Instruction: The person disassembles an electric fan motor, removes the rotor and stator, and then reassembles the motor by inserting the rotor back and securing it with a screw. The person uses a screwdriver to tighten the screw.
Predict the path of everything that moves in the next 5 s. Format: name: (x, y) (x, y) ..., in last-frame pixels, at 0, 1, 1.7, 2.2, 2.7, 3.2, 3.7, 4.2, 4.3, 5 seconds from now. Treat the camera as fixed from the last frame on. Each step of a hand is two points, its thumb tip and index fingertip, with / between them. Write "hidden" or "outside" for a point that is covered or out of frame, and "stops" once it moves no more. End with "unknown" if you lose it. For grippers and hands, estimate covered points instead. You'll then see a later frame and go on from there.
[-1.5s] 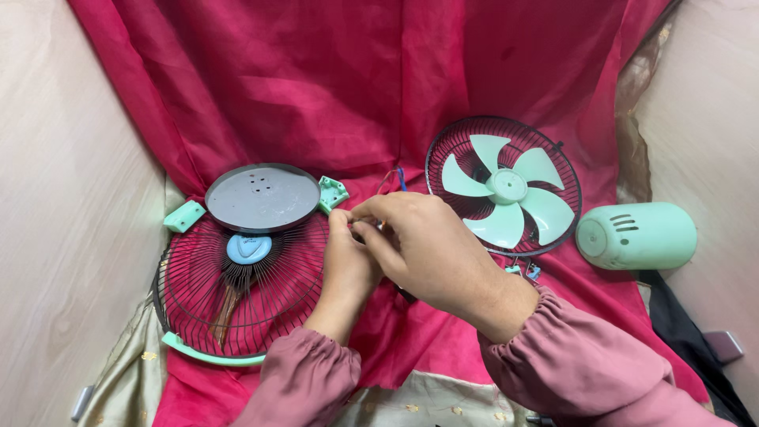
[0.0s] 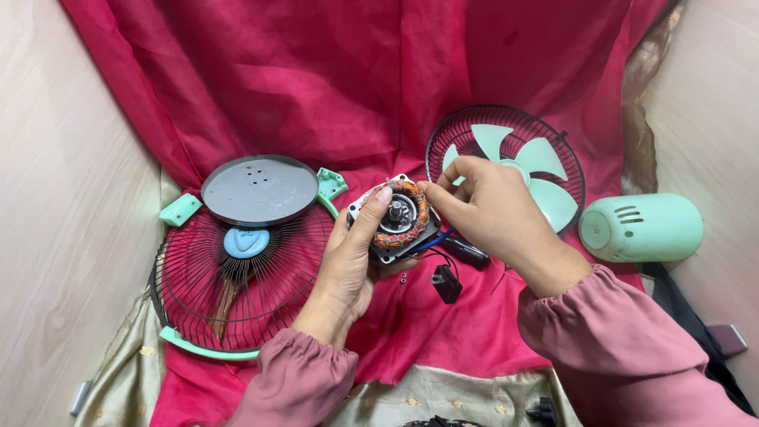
fan motor body with copper coils and wires: (396, 218) (411, 229) (424, 253) (424, 252) (418, 248) (424, 253) (393, 208) (381, 202) (381, 202) (368, 196)
left hand: (380, 191)/(401, 190) (402, 205)/(398, 213) (429, 231)/(414, 227) (430, 232)/(414, 229) (421, 222)/(410, 224) (430, 231)/(418, 224) (378, 190)/(378, 183) (375, 187)/(364, 179) (375, 187)/(363, 180) (369, 182)/(343, 183)
right hand: (427, 187)/(445, 193) (435, 179)/(433, 163) (415, 205)/(407, 195) (444, 188)/(432, 176) (446, 182)/(442, 172) (427, 200)/(435, 192) (457, 144)/(433, 128) (479, 131)/(477, 79) (485, 125)/(474, 78) (460, 136)/(456, 122)

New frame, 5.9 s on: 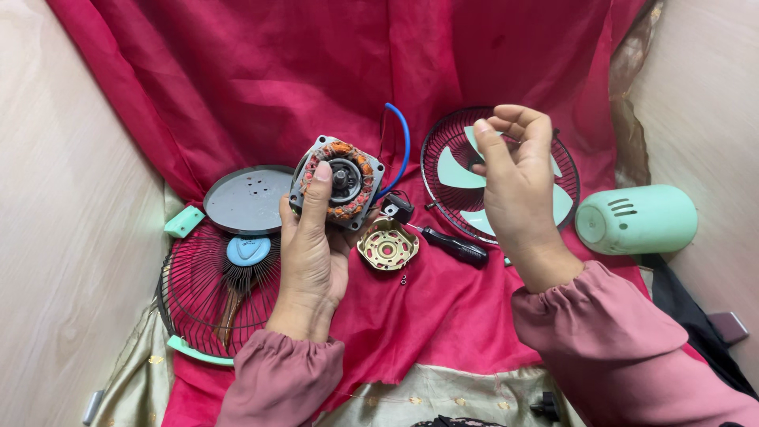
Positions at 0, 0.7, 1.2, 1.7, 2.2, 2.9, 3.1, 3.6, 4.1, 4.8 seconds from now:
fan motor body with copper coils and wires: (338, 181) (314, 174) (304, 186) (322, 191) (349, 214) (348, 223) (344, 221) (341, 206) (348, 204) (331, 176)
vented metal motor end cover: (387, 247) (387, 247) (387, 247) (414, 206) (368, 159) (355, 176) (351, 172) (359, 162) (365, 161) (382, 161)
left hand: (318, 175)/(322, 172) (297, 164)/(296, 166) (286, 174)/(286, 178) (300, 176)/(309, 175) (311, 189)/(341, 179) (322, 183)/(348, 169) (315, 182)/(343, 166) (289, 166)/(344, 156) (323, 153)/(356, 149) (365, 163)/(348, 156)
right hand: (486, 130)/(501, 114) (426, 187)/(416, 187) (398, 264)/(394, 226) (435, 194)/(429, 200) (421, 160)/(381, 157) (348, 241)/(382, 136) (351, 230)/(385, 131) (363, 223)/(391, 113) (371, 225)/(397, 119) (392, 220)/(400, 110)

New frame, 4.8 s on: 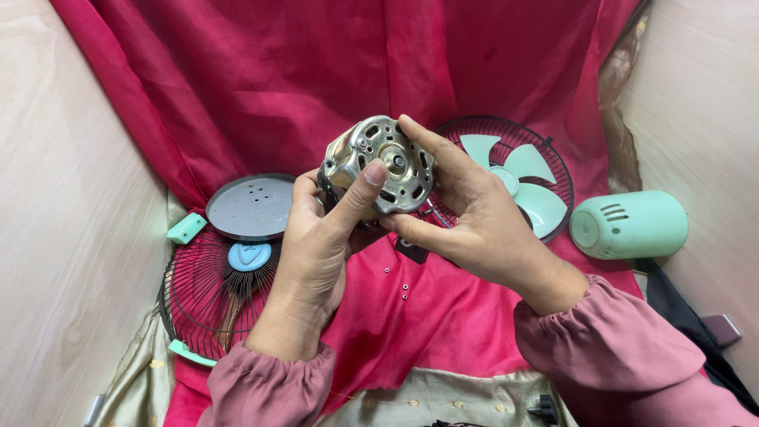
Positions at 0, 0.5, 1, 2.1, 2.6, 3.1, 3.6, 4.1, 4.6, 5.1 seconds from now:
fan motor body with copper coils and wires: (336, 180) (334, 182) (331, 184) (358, 189) (358, 190) (359, 191) (358, 181) (342, 182) (362, 192) (356, 194)
vented metal motor end cover: (387, 166) (386, 168) (382, 172) (371, 182) (371, 183) (362, 189) (388, 205) (380, 191) (406, 205) (399, 208)
left hand: (369, 168)/(351, 161) (364, 166)/(352, 160) (365, 170)/(355, 157) (346, 187)/(347, 158) (347, 188)/(345, 162) (339, 194)/(343, 152) (370, 221)/(345, 173) (371, 204)/(333, 172) (322, 166)/(368, 161) (324, 170)/(366, 155)
right hand: (395, 223)/(403, 117) (397, 229)/(403, 123) (393, 230)/(399, 124) (381, 262)/(403, 126) (391, 207)/(393, 135) (391, 218)/(397, 146) (377, 267)/(385, 134) (367, 267)/(394, 125) (382, 249)/(413, 150) (381, 255)/(400, 156)

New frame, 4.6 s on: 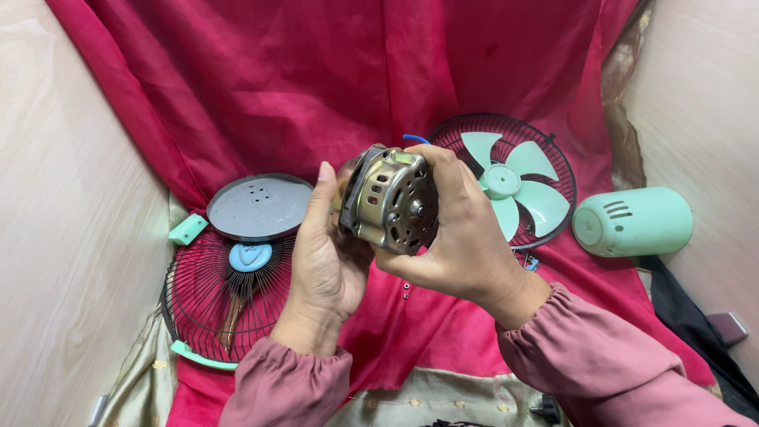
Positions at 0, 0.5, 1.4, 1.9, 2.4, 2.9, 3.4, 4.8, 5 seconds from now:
fan motor body with copper coils and wires: (359, 192) (353, 194) (350, 191) (358, 194) (365, 205) (386, 223) (397, 215) (333, 154) (338, 143)
vented metal motor end cover: (403, 204) (396, 208) (389, 198) (383, 197) (376, 212) (399, 240) (402, 221) (302, 144) (312, 133)
left hand: (318, 167)/(365, 161) (320, 171)/(362, 154) (301, 167)/(359, 163) (287, 176)/(373, 169) (328, 197)/(372, 178) (359, 216)/(392, 189) (351, 194)/(398, 196) (278, 161)/(320, 145) (291, 149)/(322, 136)
right hand: (380, 249)/(409, 149) (379, 255)/(395, 155) (374, 248)/(385, 139) (374, 252)/(379, 113) (348, 286)/(364, 136) (405, 238)/(391, 210) (415, 205)/(407, 217) (441, 166)/(438, 171) (433, 175)/(424, 182)

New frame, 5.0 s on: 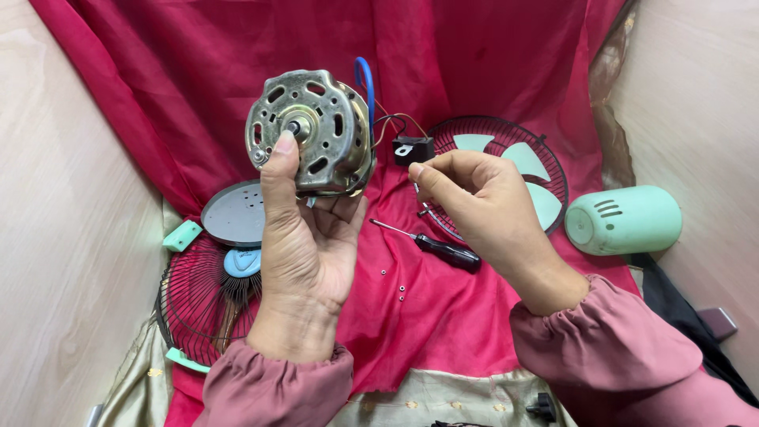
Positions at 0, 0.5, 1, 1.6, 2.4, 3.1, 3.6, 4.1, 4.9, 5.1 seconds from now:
fan motor body with copper coils and wires: (327, 140) (355, 211) (396, 250) (409, 273) (367, 285) (376, 284) (378, 280) (353, 238) (335, 205) (340, 206)
vented metal motor end cover: (301, 130) (358, 206) (412, 271) (417, 300) (368, 295) (377, 292) (381, 287) (356, 238) (338, 203) (343, 204)
left hand: (280, 147)/(311, 133) (344, 210)/(347, 197) (409, 279)/(388, 227) (414, 321)/(398, 248) (358, 294)/(359, 263) (369, 293)/(365, 267) (376, 290)/(368, 261) (345, 236)/(346, 219) (328, 199)/(321, 196) (335, 201)/(323, 199)
right hand: (424, 170)/(416, 178) (430, 203)/(412, 236) (489, 168)/(427, 193) (414, 225)/(407, 228) (508, 151)/(504, 153) (456, 249)/(468, 219) (481, 277)/(487, 249) (479, 273)/(483, 246) (409, 299)/(400, 286) (450, 260)/(451, 238)

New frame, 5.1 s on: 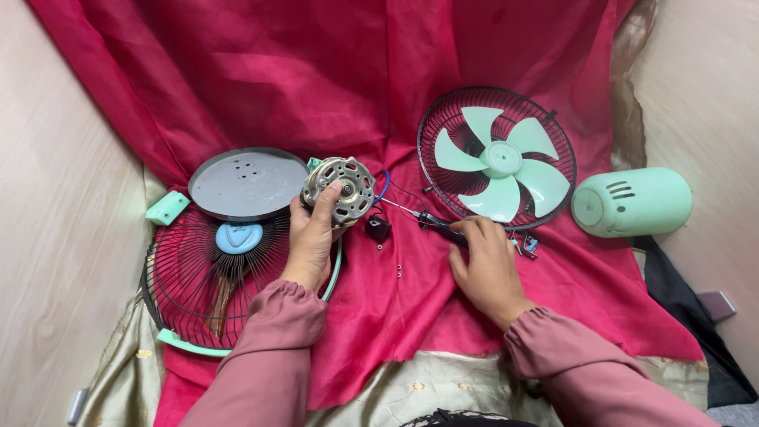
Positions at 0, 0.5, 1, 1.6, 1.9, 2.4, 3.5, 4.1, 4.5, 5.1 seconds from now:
fan motor body with copper coils and wires: (339, 191) (340, 194) (349, 167) (327, 193) (336, 201) (353, 202) (348, 201) (347, 203) (351, 204) (357, 203)
vented metal motor end cover: (343, 190) (345, 192) (358, 164) (332, 192) (341, 198) (347, 198) (350, 200) (349, 204) (355, 209) (359, 219)
black-handled screwdriver: (441, 227) (431, 232) (396, 263) stops
long metal screw: hidden hidden hidden hidden hidden (464, 254) (422, 203) (406, 199) (410, 198) (425, 202)
left hand: (335, 186)/(321, 183) (338, 185)/(326, 183) (351, 160)/(355, 147) (319, 189)/(322, 172) (330, 192)/(337, 176) (326, 197)/(347, 176) (333, 200)/(335, 171) (332, 203)/(334, 169) (339, 209)/(343, 168) (342, 222)/(347, 170)
right hand: (454, 252)/(457, 228) (436, 235)/(439, 237) (422, 261)/(420, 236) (448, 269)/(454, 251) (468, 254)/(467, 242) (467, 261)/(466, 251) (436, 213)/(428, 197) (423, 208)/(425, 198) stops

